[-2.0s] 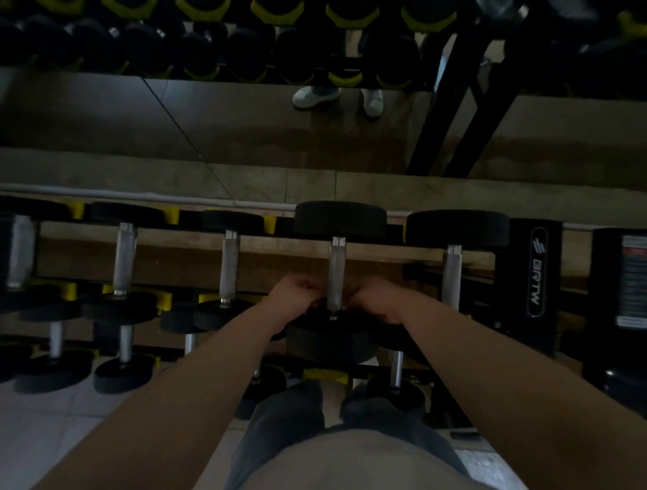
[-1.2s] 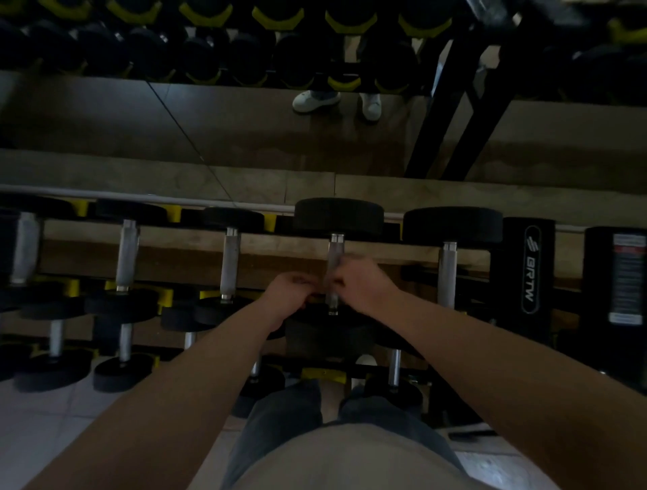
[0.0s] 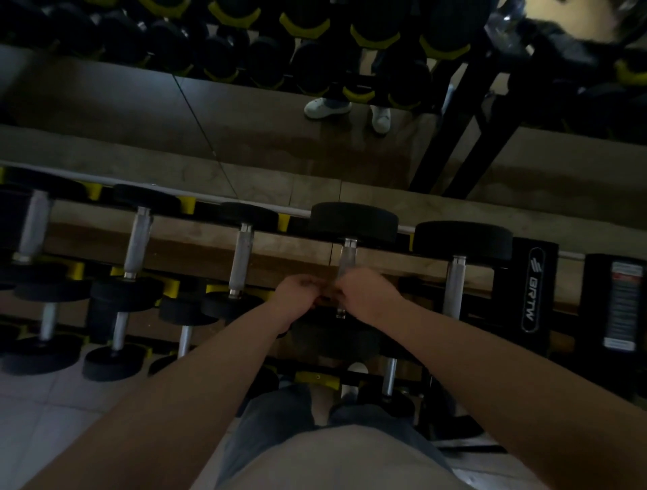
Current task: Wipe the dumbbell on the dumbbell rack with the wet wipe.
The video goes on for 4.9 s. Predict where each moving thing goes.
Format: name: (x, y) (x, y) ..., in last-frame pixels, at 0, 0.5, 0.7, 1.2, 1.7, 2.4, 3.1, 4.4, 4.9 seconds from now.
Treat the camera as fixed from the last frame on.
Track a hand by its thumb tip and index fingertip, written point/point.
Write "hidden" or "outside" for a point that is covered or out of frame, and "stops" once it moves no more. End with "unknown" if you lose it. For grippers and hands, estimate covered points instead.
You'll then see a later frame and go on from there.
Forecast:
small white wet wipe: (336, 299) (335, 307) (351, 292) (438, 290) (466, 281) (469, 271) (469, 278) hidden (466, 293)
left hand: (321, 286)/(328, 285) (320, 271)/(328, 277) (337, 262)/(341, 261) (441, 285)/(438, 293) (466, 277)/(463, 279) (462, 301)/(462, 295) (455, 300)/(461, 293) (458, 298)/(462, 292) (454, 300)/(456, 294)
right hand: (338, 293)/(336, 294) (337, 306)/(335, 306) (354, 294)/(355, 288) (439, 292)/(441, 289) (470, 282)/(467, 274) (473, 273)/(467, 267) (470, 286)/(464, 280) (463, 312)/(459, 311) (466, 295)/(462, 292)

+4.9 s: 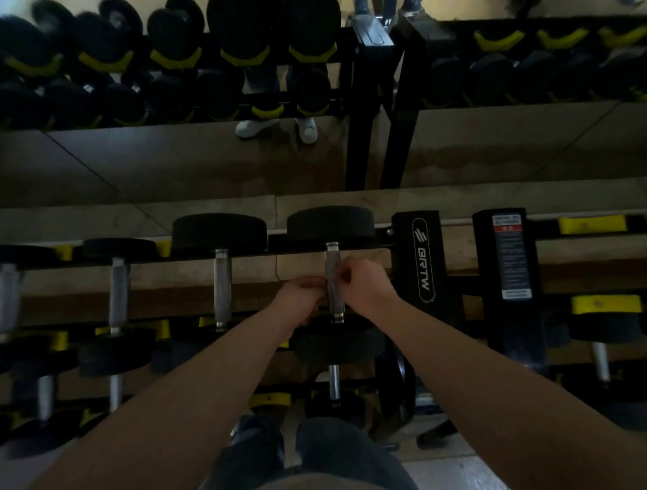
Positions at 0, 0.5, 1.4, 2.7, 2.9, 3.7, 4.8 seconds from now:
small white wet wipe: (337, 278) (339, 258) hidden (342, 268) (334, 307) (328, 285) (322, 257)
left hand: (326, 288)/(332, 281) (326, 288)/(331, 278) (325, 292)/(327, 279) (317, 289)/(328, 283) (304, 280)/(310, 276) (328, 283)/(328, 287) (324, 256)/(328, 258)
right hand: (337, 280)/(333, 278) (345, 257)/(338, 253) (343, 286)/(337, 285) (345, 267)/(342, 266) (337, 306)/(337, 306) (329, 285)/(331, 281) (337, 293)/(339, 274)

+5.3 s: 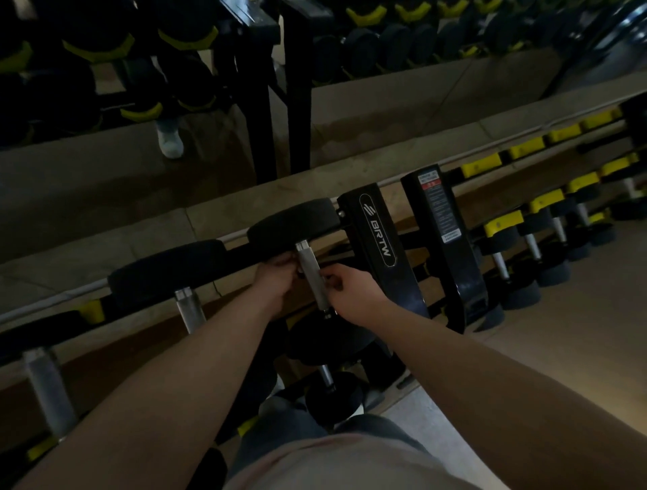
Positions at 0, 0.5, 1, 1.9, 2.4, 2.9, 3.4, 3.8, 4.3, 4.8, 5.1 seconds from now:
small white wet wipe: (298, 269) hidden hidden hidden hidden (311, 289) (318, 296) (322, 276) (325, 300) (322, 288) (320, 281)
left hand: (294, 264)/(305, 258) (301, 268)/(312, 267) (300, 262)/(305, 265) (315, 301)/(322, 299) (315, 298)/(325, 298) (319, 288)/(313, 293) (326, 296)/(323, 308) (320, 269)/(321, 275) (298, 283)/(301, 285) (284, 292)/(288, 293) (291, 289)/(295, 291)
right hand: (327, 286)/(320, 271) (337, 287)/(319, 270) (339, 286)/(320, 269) (341, 287)/(318, 273) (340, 289)/(318, 272) (332, 285)/(320, 272) (333, 281)/(318, 272) (335, 282)/(321, 271) (328, 298)/(324, 300) (323, 302)/(319, 302) (323, 282)/(320, 283)

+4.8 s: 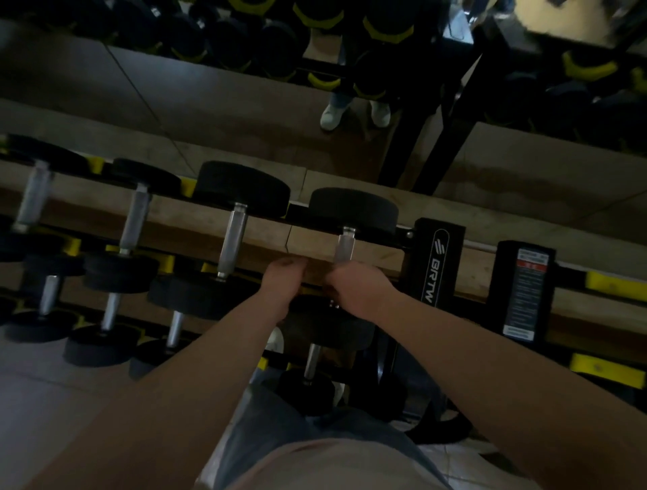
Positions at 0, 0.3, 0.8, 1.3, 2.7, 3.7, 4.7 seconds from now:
small white wet wipe: (338, 276) (340, 269) (344, 278) (348, 286) (284, 412) (316, 353) (310, 358)
left hand: (307, 257)/(310, 262) (314, 260)/(317, 265) (335, 275)/(339, 277) (309, 278)/(324, 255) (279, 400)/(279, 394) (294, 366)/(300, 369) (309, 369)/(311, 352)
right hand: (332, 289)/(330, 287) (342, 271)/(340, 272) (345, 295)/(350, 304) (349, 279)/(349, 286) (284, 415)/(287, 410) (315, 354)/(315, 348) (308, 355)/(310, 358)

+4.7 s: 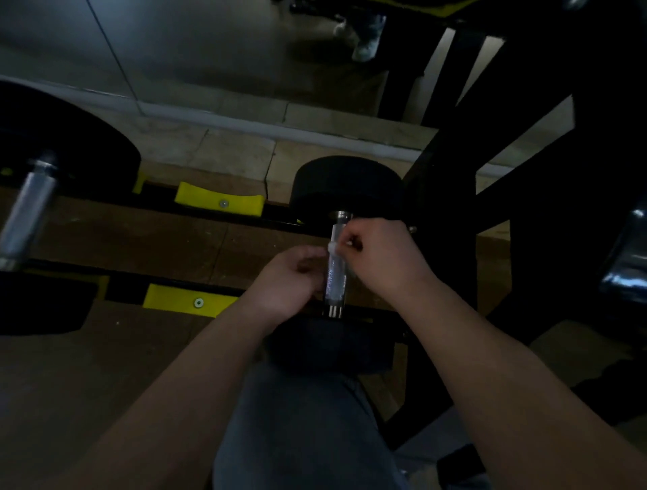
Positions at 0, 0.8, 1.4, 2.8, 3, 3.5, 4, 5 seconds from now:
small white wet wipe: (335, 248) (338, 236) (349, 267) (326, 261) (328, 270) (349, 282) (349, 290) (352, 281)
left hand: (334, 275)/(333, 252) (321, 286)/(332, 262) (324, 280)/(334, 264) (327, 277)/(332, 261) (330, 284)/(337, 265) (329, 280)/(335, 270) (331, 281)/(335, 266) (324, 277)/(331, 264)
right hand: (330, 242)/(335, 248) (345, 231)/(336, 233) (347, 251)/(346, 247) (328, 255)/(321, 258) (335, 260)/(329, 260) (351, 290)/(351, 285) (353, 302)/(352, 298) (353, 305)/(354, 300)

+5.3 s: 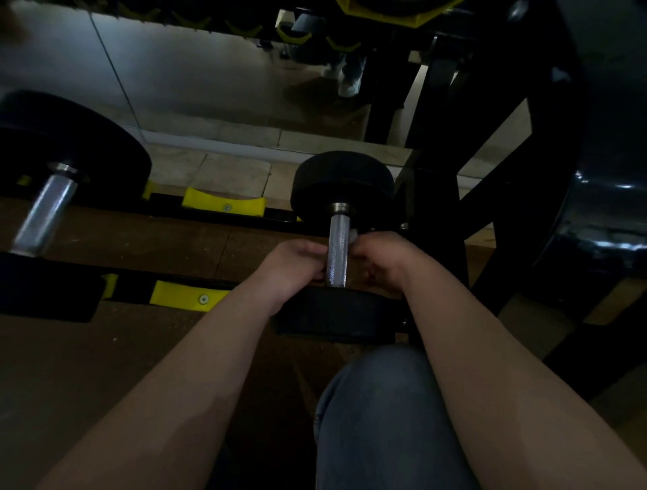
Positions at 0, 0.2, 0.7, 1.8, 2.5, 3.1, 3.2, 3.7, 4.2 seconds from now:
small white wet wipe: (353, 237) (352, 270) (338, 225) (329, 224) hidden hidden hidden (321, 279) (331, 248)
left hand: (326, 260)/(331, 250) (325, 264)/(330, 251) (336, 220)/(336, 213) (328, 224)/(339, 220) (328, 251)/(340, 249) (332, 276)/(344, 274) (329, 285)/(340, 287) (323, 283)/(332, 289) (331, 249)/(332, 245)
right hand: (350, 255)/(345, 250) (356, 288)/(353, 287) (347, 230)/(341, 231) (335, 249)/(345, 231) (336, 247)/(352, 229) (344, 248)/(352, 234) (344, 249)/(351, 235) (347, 248)/(351, 235) (344, 245)/(347, 238)

